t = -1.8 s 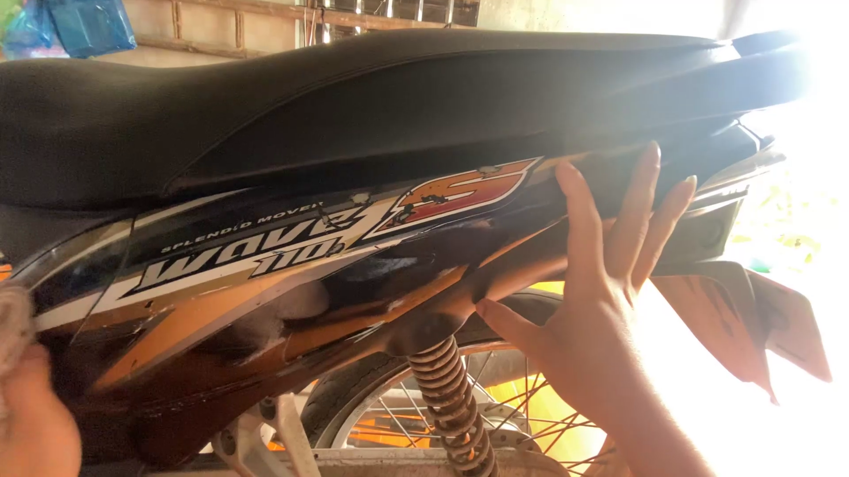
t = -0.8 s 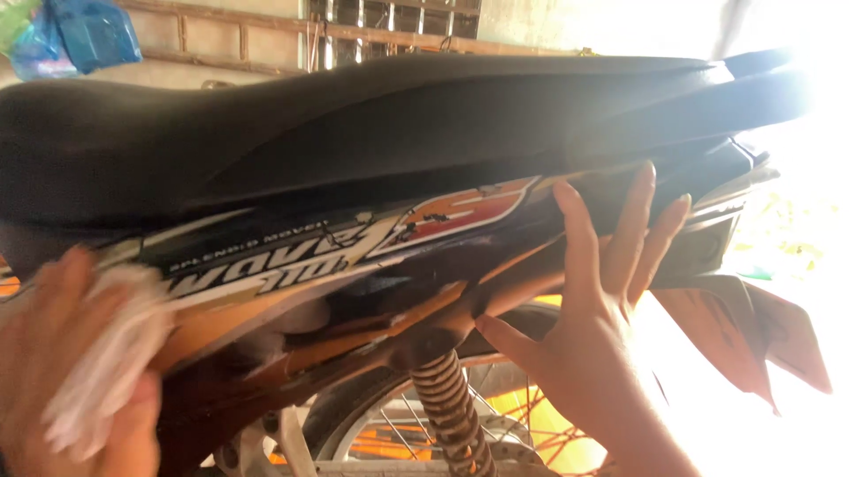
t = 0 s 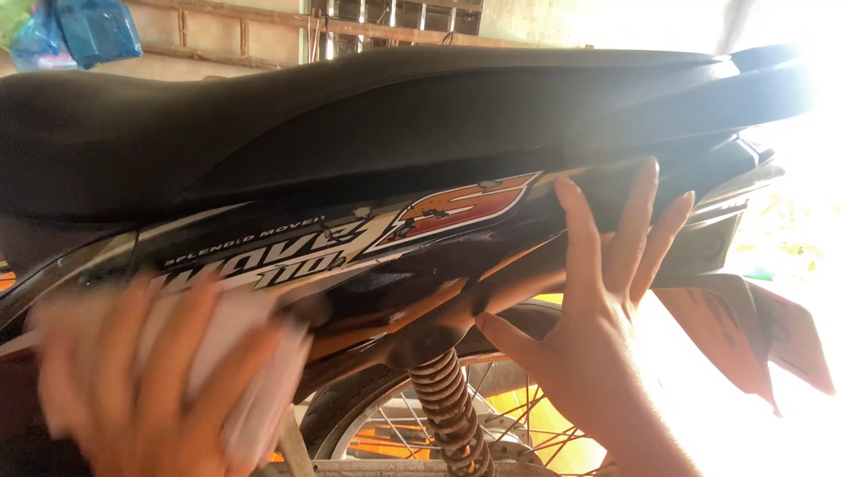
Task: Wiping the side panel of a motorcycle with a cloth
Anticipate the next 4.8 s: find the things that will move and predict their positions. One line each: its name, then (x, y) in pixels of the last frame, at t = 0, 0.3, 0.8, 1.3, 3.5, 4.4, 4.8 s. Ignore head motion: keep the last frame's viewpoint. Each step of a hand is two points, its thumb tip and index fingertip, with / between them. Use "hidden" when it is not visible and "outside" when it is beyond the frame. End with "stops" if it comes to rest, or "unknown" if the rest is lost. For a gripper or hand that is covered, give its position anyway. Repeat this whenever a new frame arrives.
white cloth: (186, 360) (214, 310) (164, 381) (172, 340) (91, 345) (189, 338) (172, 366)
left hand: (274, 356)/(273, 314) (299, 362)/(298, 276) (236, 359)/(238, 339) (254, 356)/(232, 299) (143, 345)/(120, 284) (271, 370)/(269, 307) (246, 377)/(247, 324)

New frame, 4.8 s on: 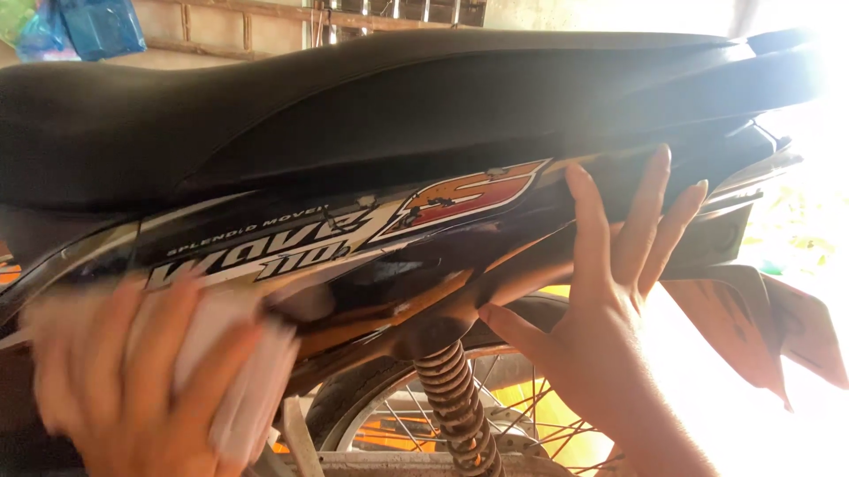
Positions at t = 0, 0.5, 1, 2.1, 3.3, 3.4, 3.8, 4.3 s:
white cloth: (172, 364) (166, 374) (186, 312) (65, 315) (156, 334) (159, 379) (190, 359) (176, 377)
left hand: (250, 376)/(250, 321) (251, 383)/(243, 329) (264, 352)/(249, 265) (90, 320)/(83, 265) (253, 382)/(227, 305) (259, 374)/(244, 349) (283, 354)/(286, 315) (258, 356)/(264, 339)

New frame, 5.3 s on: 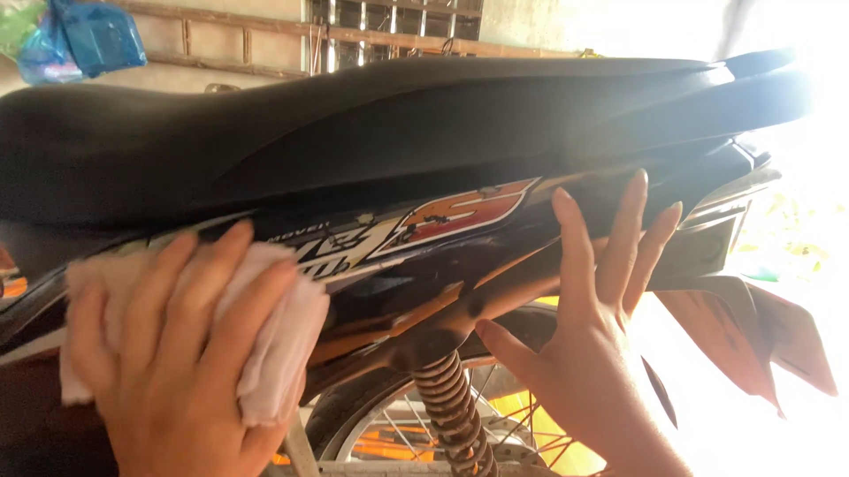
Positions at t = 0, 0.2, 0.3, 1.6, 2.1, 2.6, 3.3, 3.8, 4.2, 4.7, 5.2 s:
white cloth: (199, 325) (181, 398) (189, 381) (490, 354) (436, 356) (416, 343) (455, 377) (541, 258) (554, 266) (563, 271) (609, 272)
left hand: (277, 381)/(273, 282) (270, 390)/(276, 358) (291, 418)/(277, 330) (546, 387)/(526, 270) (384, 299)/(501, 299) (401, 333)/(461, 311) (452, 340)/(462, 371) (561, 355)/(506, 200) (240, 247)/(222, 177) (228, 293)/(143, 211) (225, 295)/(134, 213)
right hand: (490, 324)/(559, 194) (489, 331)/(556, 196) (489, 332)/(556, 195) (525, 312)/(491, 332) (451, 383)/(449, 355) (456, 368)/(415, 397) (515, 323)/(508, 304) (537, 298)/(522, 258) (612, 201)/(592, 222) (574, 212)/(571, 242) (557, 298)/(609, 228)

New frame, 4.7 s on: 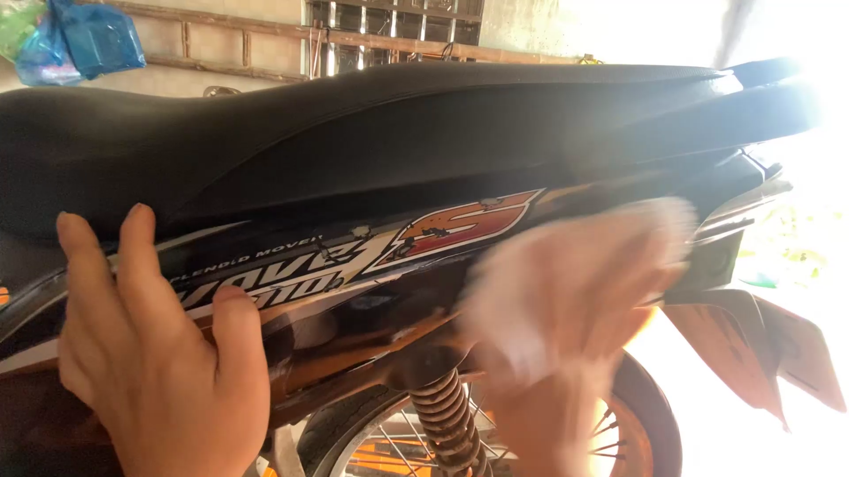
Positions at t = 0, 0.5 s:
white cloth: (577, 281) (630, 285)
right hand: (589, 219)/(585, 250) (573, 310)/(631, 239)

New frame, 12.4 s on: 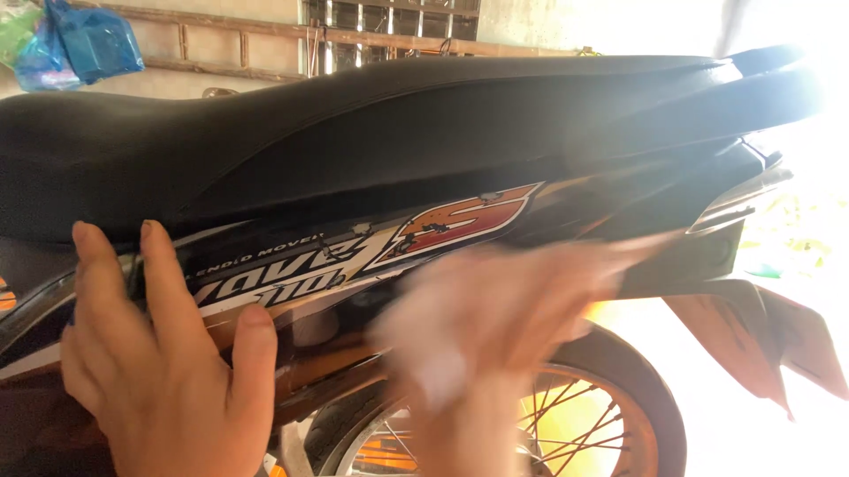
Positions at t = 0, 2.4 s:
white cloth: (484, 318) (455, 333)
right hand: (530, 314)/(503, 306) (425, 360)/(472, 275)

